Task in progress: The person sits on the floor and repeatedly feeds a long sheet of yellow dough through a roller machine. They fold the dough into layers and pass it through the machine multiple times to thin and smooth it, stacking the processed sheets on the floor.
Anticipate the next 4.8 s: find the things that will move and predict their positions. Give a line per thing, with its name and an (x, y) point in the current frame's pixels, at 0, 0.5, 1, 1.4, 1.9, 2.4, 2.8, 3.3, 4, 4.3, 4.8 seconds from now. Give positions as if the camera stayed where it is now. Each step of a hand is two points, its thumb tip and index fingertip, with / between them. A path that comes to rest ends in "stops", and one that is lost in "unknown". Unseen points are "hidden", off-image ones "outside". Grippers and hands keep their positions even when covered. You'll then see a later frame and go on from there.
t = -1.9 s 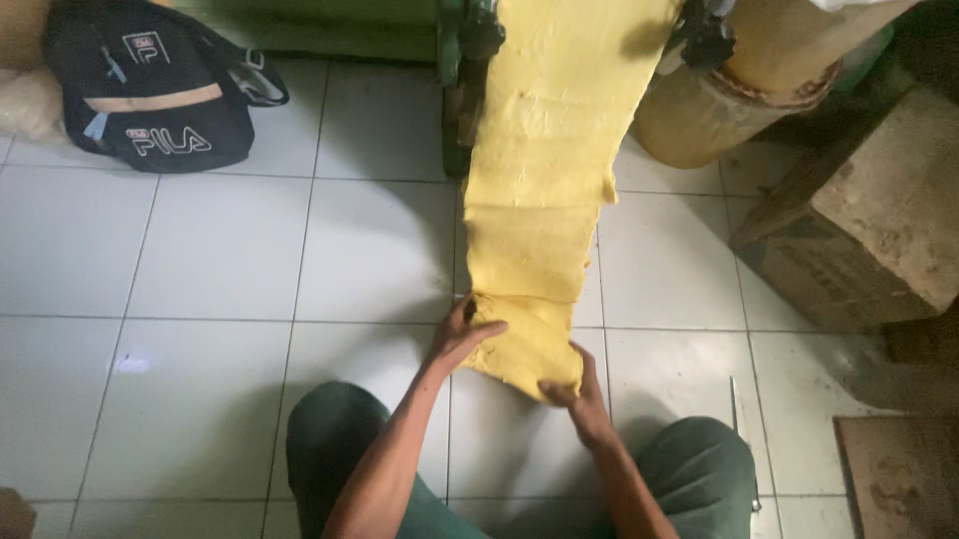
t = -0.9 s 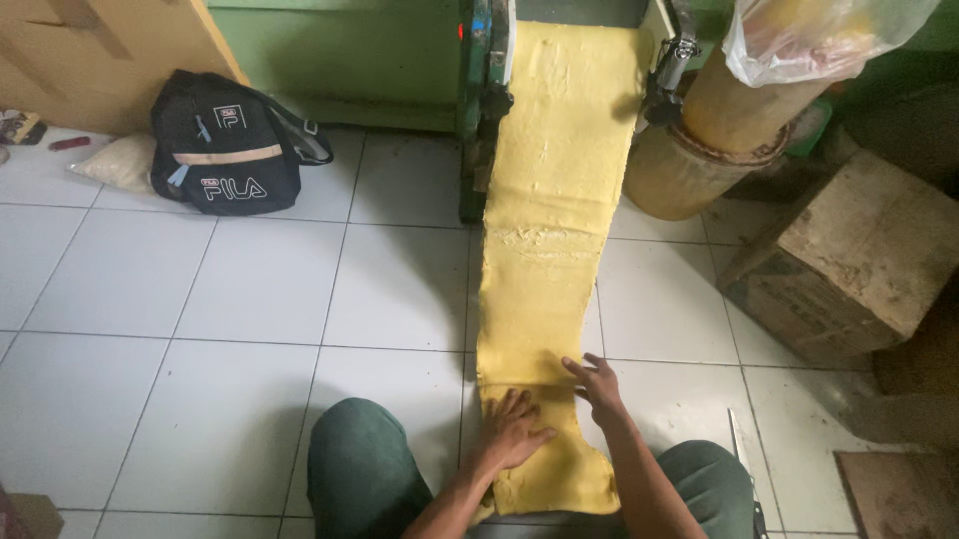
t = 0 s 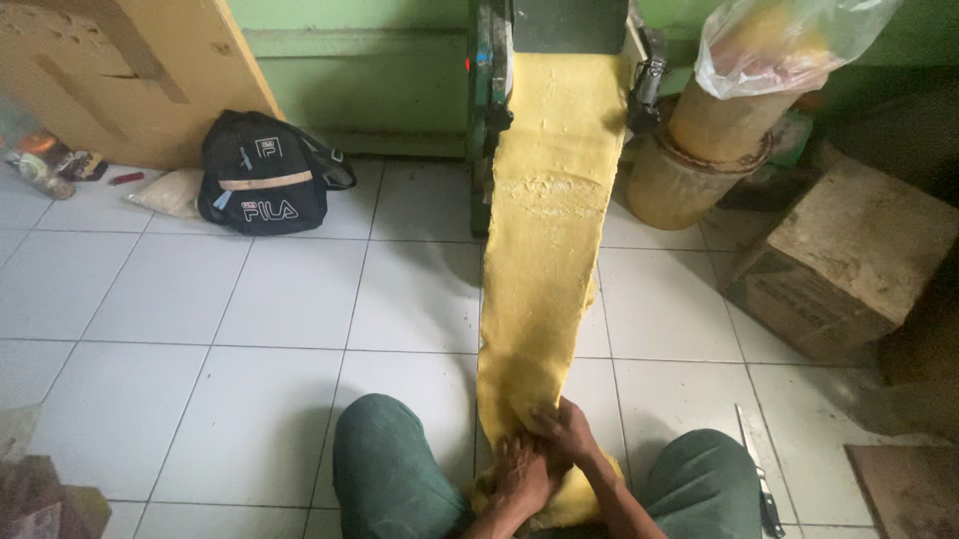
long yellow dough sheet: (542, 277) (544, 274) (564, 250) (556, 253) (579, 274) (574, 281) (562, 272) (562, 286) (554, 277) (554, 265) (549, 272)
left hand: (567, 463)/(542, 433) (575, 460)/(548, 422) (578, 458)/(548, 417) (553, 423)/(528, 389) (440, 384)/(392, 397) (480, 268)/(469, 257) (517, 201)/(509, 199) (511, 300)/(506, 284) (489, 396)/(485, 400) (517, 394)/(519, 399) (513, 385)/(528, 389)
right hand: (529, 407)/(527, 392) (526, 407)/(525, 398) (564, 368)/(560, 375) (583, 396)/(577, 403) (591, 406)/(588, 414) (625, 294)/(606, 293) (567, 211)/(570, 191) (573, 323)/(581, 296) (607, 382)/(603, 394) (578, 391)/(578, 414) (580, 376)/(560, 378)

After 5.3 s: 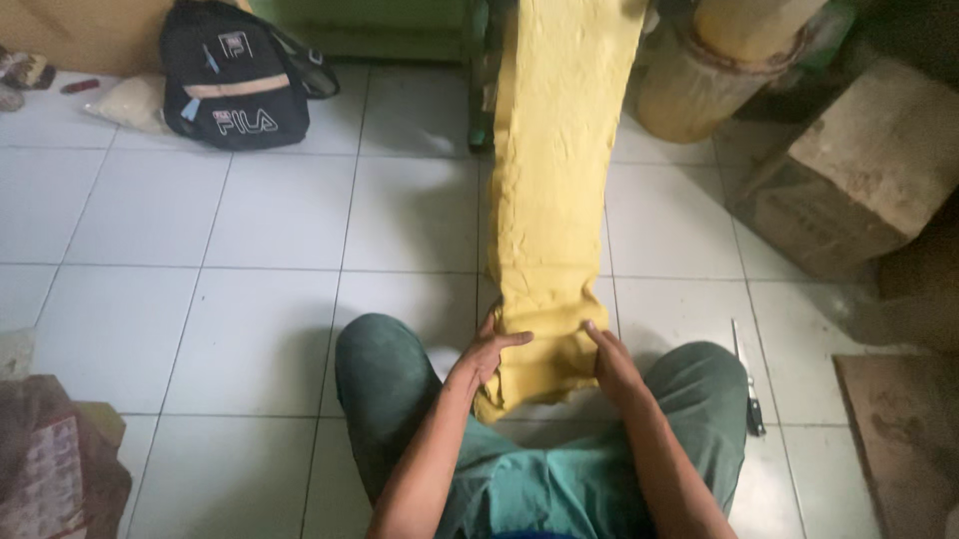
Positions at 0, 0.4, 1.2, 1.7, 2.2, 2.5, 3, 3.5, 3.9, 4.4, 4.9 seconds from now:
long yellow dough sheet: (548, 210) (550, 223) (521, 223) (513, 222) (530, 202) (540, 198) (560, 174) (547, 188) (543, 226) stops
left hand: (537, 336)/(522, 295) (520, 325)/(515, 311) (476, 352)/(470, 351) (505, 402)/(476, 393) (523, 406)/(509, 378) (530, 401)/(520, 371) (542, 370)/(529, 347) (505, 320)/(494, 330) (520, 333)/(520, 334) (513, 331)/(506, 333) (496, 316)/(492, 329)
right hand: (587, 320)/(566, 324) (573, 326)/(565, 321) (676, 277)/(718, 290) (630, 225)/(659, 215) (596, 168)/(617, 146) (595, 193)/(593, 188) (603, 287)/(580, 304) (562, 296)/(549, 308) (555, 327)/(550, 308) (552, 341)/(561, 317) (564, 307)/(563, 331)

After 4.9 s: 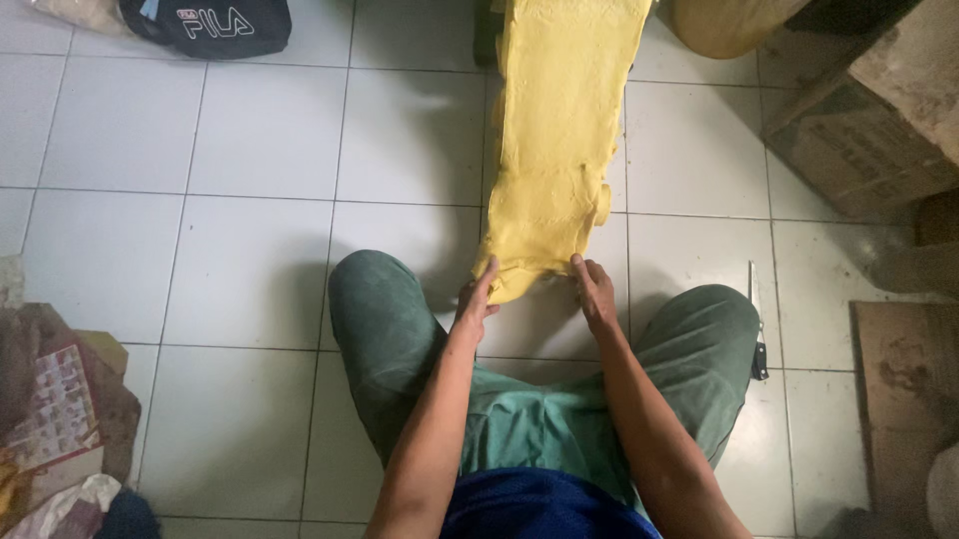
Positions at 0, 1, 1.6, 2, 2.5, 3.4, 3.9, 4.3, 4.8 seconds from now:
long yellow dough sheet: (557, 147) (563, 141) (562, 132) (566, 131) (574, 76) (575, 28) (578, 10) (580, 17) (582, 48)
left hand: (499, 253)/(495, 265) (518, 248)/(511, 240) (521, 259)/(506, 221) (524, 273)/(533, 238) (505, 226)/(505, 203) (513, 204)/(509, 182) (526, 182)/(522, 161) (536, 155)/(526, 132) (548, 139)/(541, 110)
right hand: (573, 245)/(570, 270) (538, 277)/(537, 265) (555, 248)/(556, 233) (564, 232)/(564, 216) (543, 260)/(543, 240) (557, 214)/(556, 197) (571, 188)/(569, 173) (583, 162)/(581, 146) (596, 144)/(599, 125)

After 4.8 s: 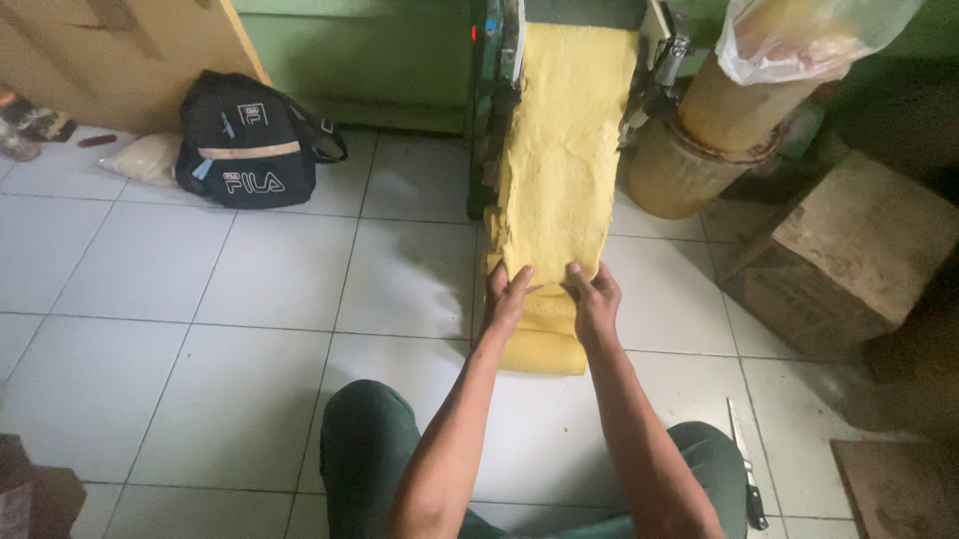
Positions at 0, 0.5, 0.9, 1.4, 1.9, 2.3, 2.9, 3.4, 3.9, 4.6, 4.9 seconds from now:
long yellow dough sheet: (557, 195) (535, 281) (535, 281) (535, 281) (535, 281) (535, 281) (540, 267) (541, 264) (542, 270) (528, 360) (526, 362)
left hand: (534, 258)/(527, 237) (463, 308)/(449, 289) (393, 505)/(398, 483) (420, 498)/(422, 475) (494, 448)/(491, 434) (434, 348)/(396, 332) (512, 249)/(490, 229) (524, 244)/(503, 218) (522, 269)/(507, 259) (479, 371)/(456, 361) (489, 318)/(472, 317)
right hand: (573, 263)/(574, 250) (581, 340)/(594, 318) outside/(486, 521) (472, 442)/(460, 418) (537, 416)/(562, 400) (603, 375)/(631, 366) (584, 259)/(599, 235) (565, 244)/(584, 225) (579, 276)/(586, 264) (588, 413)/(612, 395) (560, 345)/(583, 333)

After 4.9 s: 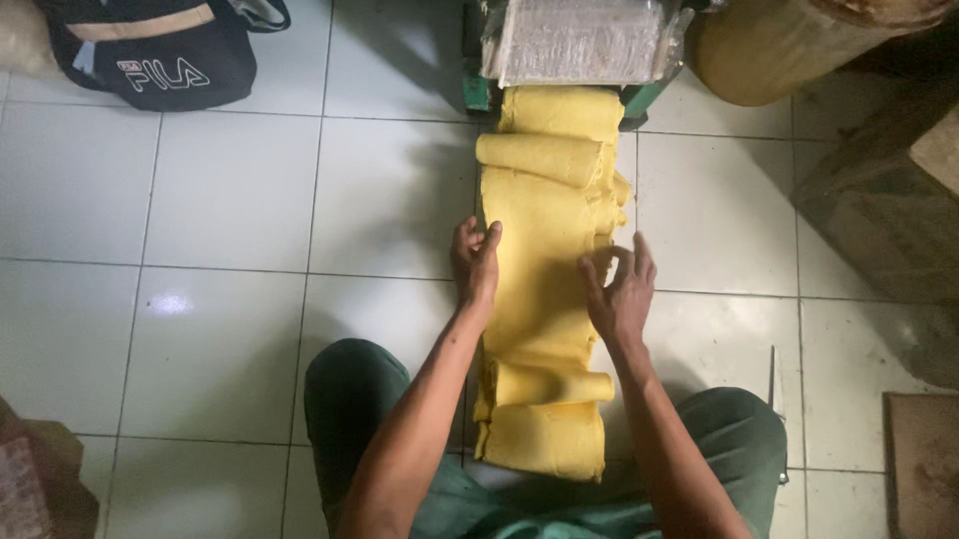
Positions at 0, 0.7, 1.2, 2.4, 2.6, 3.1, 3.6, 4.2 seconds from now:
long yellow dough sheet: (542, 277) (544, 278) (546, 290) (545, 314) (547, 307) (545, 298) (544, 308) (551, 306)
left hand: (498, 227)/(478, 220) (527, 210)/(520, 208) (522, 441)/(526, 430) (503, 387)/(494, 367) (532, 362)/(527, 327) (530, 343)/(532, 324) (527, 339)/(542, 336) (531, 357)/(547, 345)
right hand: (584, 264)/(614, 247) (576, 236)/(598, 217) (580, 464)/(581, 451) (752, 478)/(732, 479) (831, 511)/(908, 512) (596, 382)/(597, 371) (555, 394)/(562, 390) (558, 397)/(567, 394)

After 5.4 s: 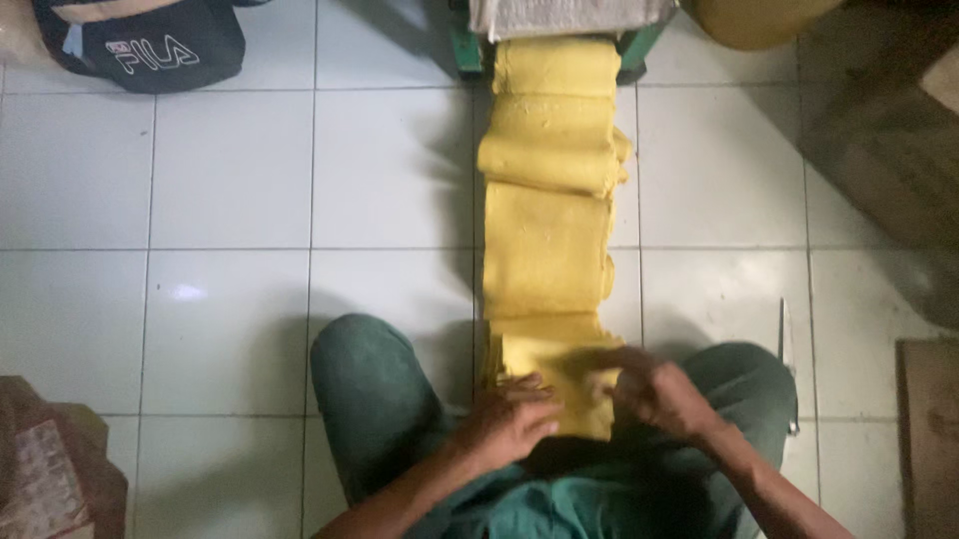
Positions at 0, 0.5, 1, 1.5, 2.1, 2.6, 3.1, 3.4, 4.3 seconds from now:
long yellow dough sheet: (548, 240) (550, 237) (550, 228) (551, 237) (554, 281) (557, 277) (560, 232) (545, 277) (555, 280)
left hand: (544, 412)/(553, 389) (509, 92)/(494, 93) (531, 91)/(504, 85) (479, 155)/(495, 151) (532, 284)/(523, 257) (598, 271)/(586, 211) (593, 291)/(588, 229) (591, 333)/(585, 311) (485, 346)/(481, 336)
right hand: (612, 386)/(599, 358) (614, 80)/(601, 86) (586, 82)/(586, 81) (647, 189)/(631, 154) (582, 226)/(598, 172) (598, 142)/(594, 139) (712, 81)/(713, 22) (614, 203)/(610, 144) (633, 289)/(651, 259)

